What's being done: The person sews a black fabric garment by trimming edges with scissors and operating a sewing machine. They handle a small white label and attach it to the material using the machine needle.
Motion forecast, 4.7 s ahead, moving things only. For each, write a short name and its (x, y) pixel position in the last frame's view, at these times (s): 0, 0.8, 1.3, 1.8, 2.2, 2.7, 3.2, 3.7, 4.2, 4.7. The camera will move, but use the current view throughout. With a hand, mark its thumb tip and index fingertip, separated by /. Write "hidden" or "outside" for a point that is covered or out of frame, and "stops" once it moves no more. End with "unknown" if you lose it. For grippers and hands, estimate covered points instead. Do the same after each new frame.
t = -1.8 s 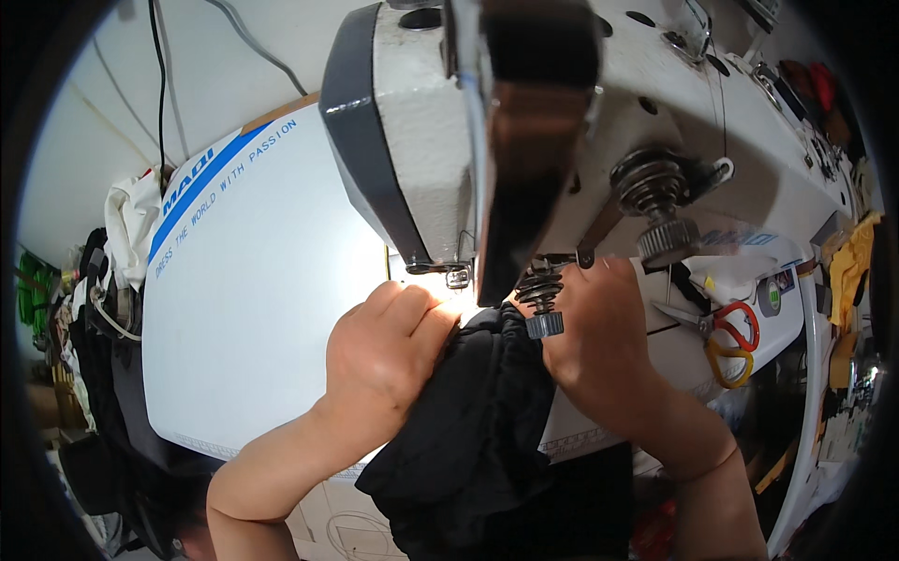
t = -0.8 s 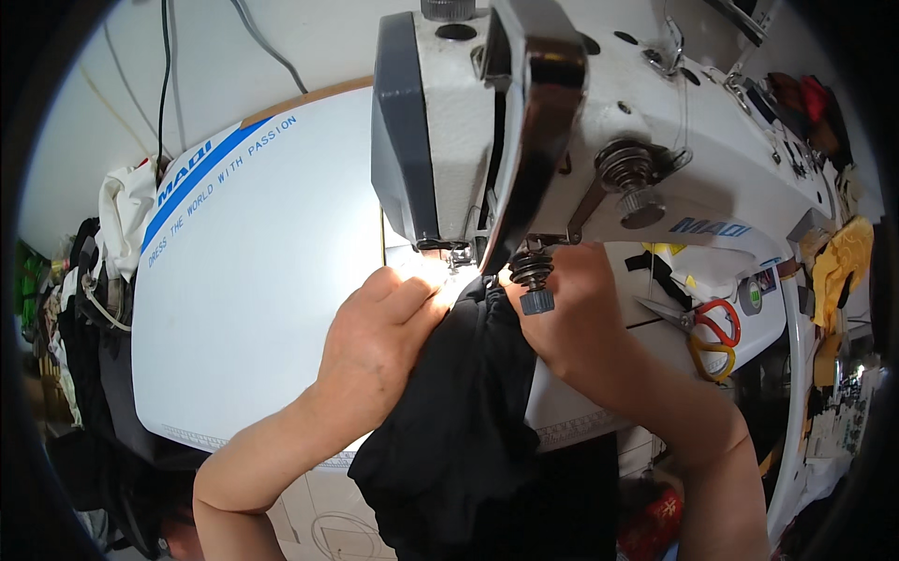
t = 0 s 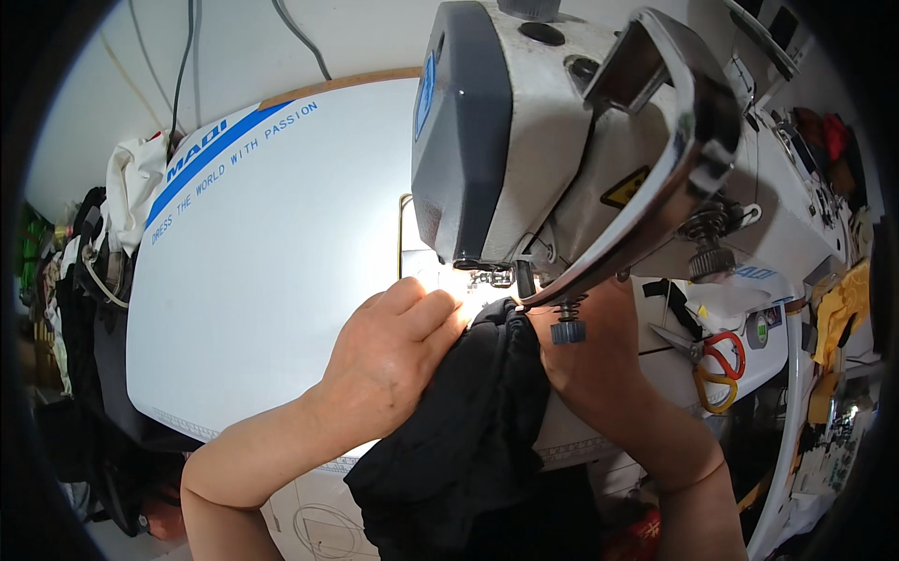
black fabric garment: (457, 428) (456, 426) (456, 427) (456, 428) (456, 427) (436, 431) (191, 343) (271, 286) (235, 287) (224, 246)
left hand: (445, 342)/(455, 319) (443, 337)/(460, 312) (442, 334)/(462, 307) (445, 331)/(458, 312) (442, 330)/(455, 307) (442, 523)/(361, 494) unknown
right hand: (533, 315)/(544, 318) (542, 307)/(535, 301) (542, 309)/(530, 295) (539, 310)/(523, 297) (529, 300)/(536, 314) (535, 297)/(524, 283) (503, 304)/(499, 298) (516, 267)/(519, 275) (509, 256)/(513, 256) (496, 270)/(513, 262)

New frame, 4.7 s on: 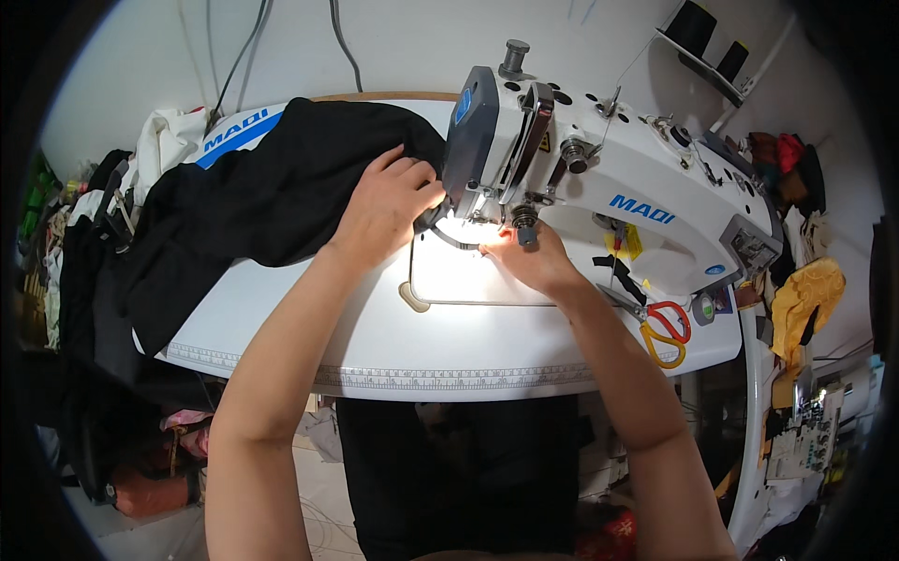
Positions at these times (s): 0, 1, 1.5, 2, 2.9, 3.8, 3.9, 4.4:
black fabric garment: (274, 199) (281, 206) (285, 208) (279, 211) (273, 207) (279, 213) (281, 217) (286, 217)
left hand: (417, 204)/(434, 195) (437, 211)/(441, 215) (438, 237)/(442, 231) (432, 249)/(428, 256) (436, 199)/(438, 194) (441, 250)/(449, 245) (442, 250)/(449, 246) (442, 250)/(443, 255)
right hand: (486, 248)/(499, 246) (544, 168)/(552, 177) (540, 161)/(550, 171) (538, 198)/(549, 207) (527, 198)/(541, 206) (512, 194)/(528, 201) (513, 195)/(530, 201) (520, 213)/(539, 217)

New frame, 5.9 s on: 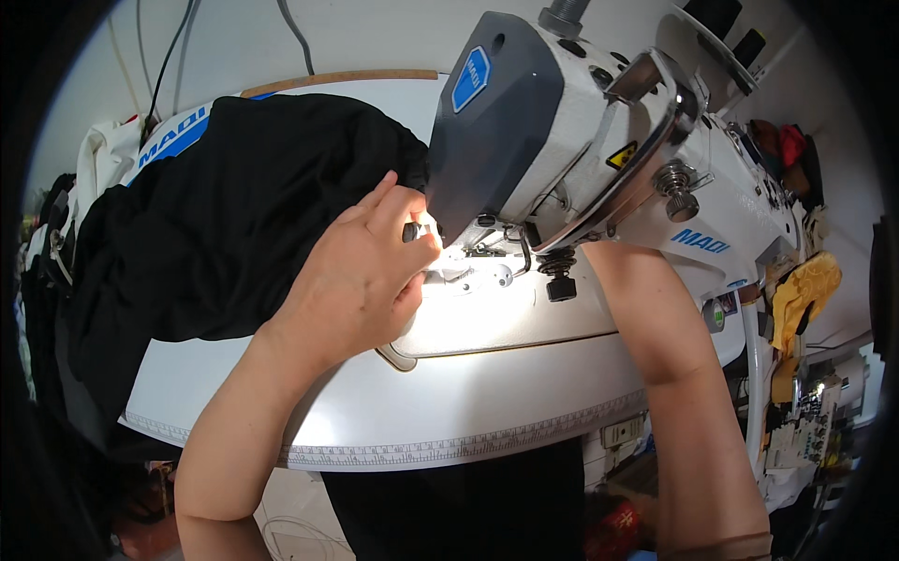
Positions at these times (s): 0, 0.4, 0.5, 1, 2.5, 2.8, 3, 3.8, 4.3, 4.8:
black fabric garment: (239, 217) (235, 218) (231, 220) (234, 228) (225, 228) (221, 232) (222, 231) (221, 228) (216, 226) (209, 233)
left hand: (413, 271)/(421, 262) (433, 286)/(418, 279) (441, 294)/(430, 294) (426, 307)/(433, 300) (419, 297)/(432, 289) (420, 295)/(428, 289) (422, 293)/(433, 287) (411, 275)/(424, 269) (412, 261)/(421, 256) (384, 279)/(415, 264)
right hand: (538, 208)/(557, 211) (532, 206)/(554, 210) (530, 211)/(555, 216) (481, 288)/(516, 278) (484, 286)/(509, 282) (497, 288)/(511, 289) (492, 286)/(513, 287) (487, 274)/(502, 269) (494, 266)/(507, 268) (500, 278)/(516, 271)

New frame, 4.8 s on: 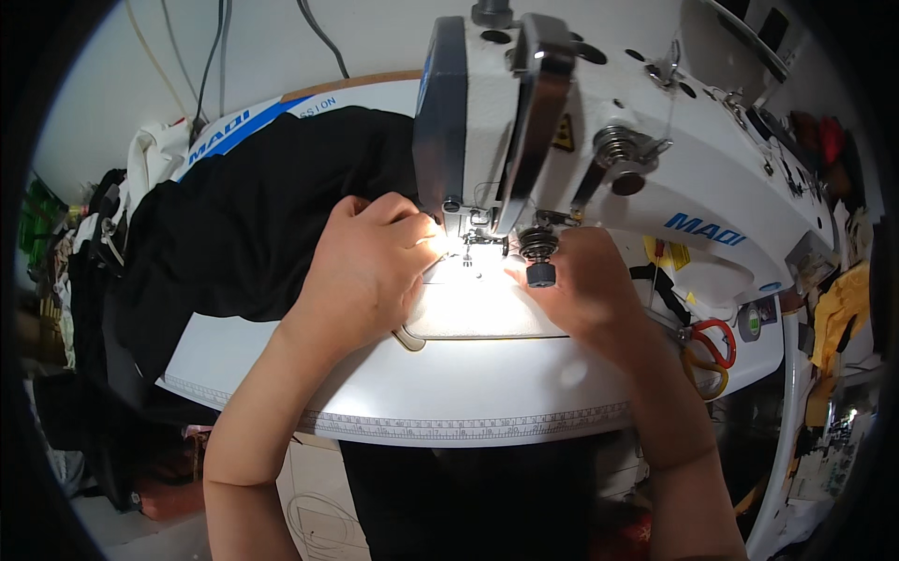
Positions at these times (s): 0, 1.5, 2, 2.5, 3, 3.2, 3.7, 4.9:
black fabric garment: (246, 222) (254, 249) (255, 242) (255, 243) (253, 243) (256, 243) (247, 231) (267, 230)
left hand: (405, 266)/(435, 253) (424, 308)/(435, 289) (427, 312)/(434, 295) (426, 307)/(440, 285) (434, 286)/(425, 282) (433, 286)/(424, 281) (427, 309)/(445, 287) (443, 301)/(449, 292)
right hand: (518, 270)/(535, 263) (506, 319)/(508, 314) (521, 315)/(513, 304) (529, 312)/(501, 285) (517, 286)/(522, 275) (518, 284)/(526, 275) (502, 297)/(506, 286) (528, 277)/(527, 278)

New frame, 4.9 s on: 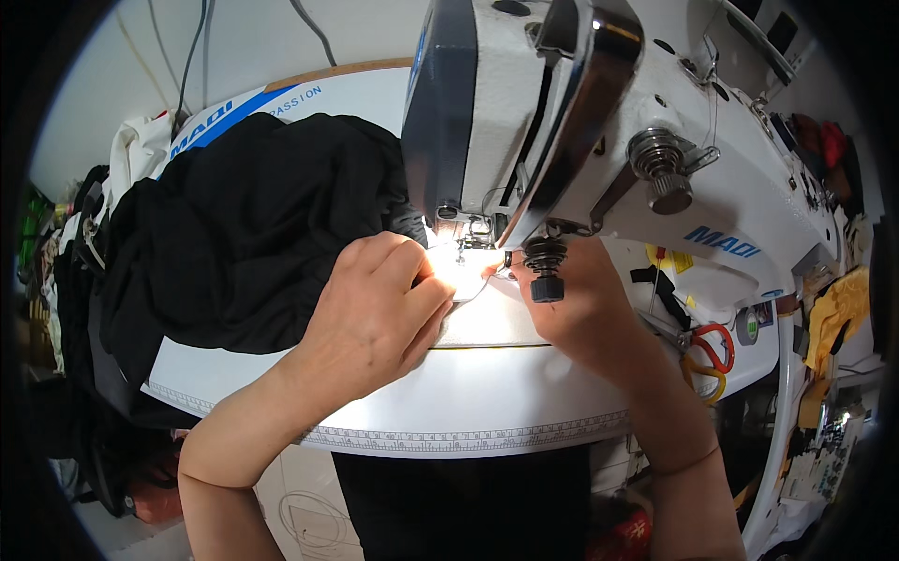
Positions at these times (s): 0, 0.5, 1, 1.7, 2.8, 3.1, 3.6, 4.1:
black fabric garment: (246, 231) (242, 233) (243, 234) (231, 227) (231, 224) (228, 225) (232, 216) (232, 218)
left hand: (434, 305)/(441, 296) (439, 309)/(450, 296) (437, 302)/(445, 289) (417, 284)/(431, 276) (418, 285)/(419, 284) (415, 281)/(425, 274) (406, 267)/(421, 263) (412, 265)/(419, 260)
right hand: (524, 279)/(524, 280) (529, 269)/(520, 271) (525, 270)/(524, 272) (521, 262)/(521, 262) (527, 286)/(543, 295) (528, 282)/(544, 294) (529, 270)/(538, 282) (530, 262)/(530, 264)

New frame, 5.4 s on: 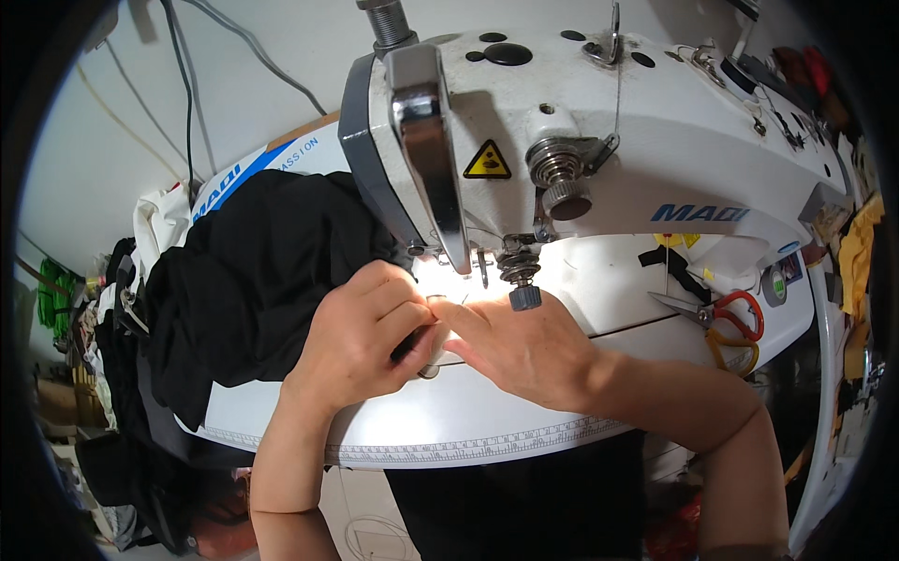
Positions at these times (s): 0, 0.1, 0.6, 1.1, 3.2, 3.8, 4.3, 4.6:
black fabric garment: (260, 280) (264, 277) (267, 295) (297, 314) (263, 307) stops
left hand: (422, 330)/(423, 322) (426, 332)/(423, 324) (467, 360)/(451, 321) (520, 406)/(493, 326) (408, 336)/(433, 318) (428, 345)/(458, 322) (436, 345)/(460, 311) (431, 349)/(460, 311)
right hand: (466, 340)/(460, 322) (471, 342)/(468, 331) (526, 314)/(519, 297) (522, 289)/(522, 276) (511, 331)/(522, 319) (498, 339)/(505, 331) (505, 353)/(517, 337) (512, 351)/(522, 333)

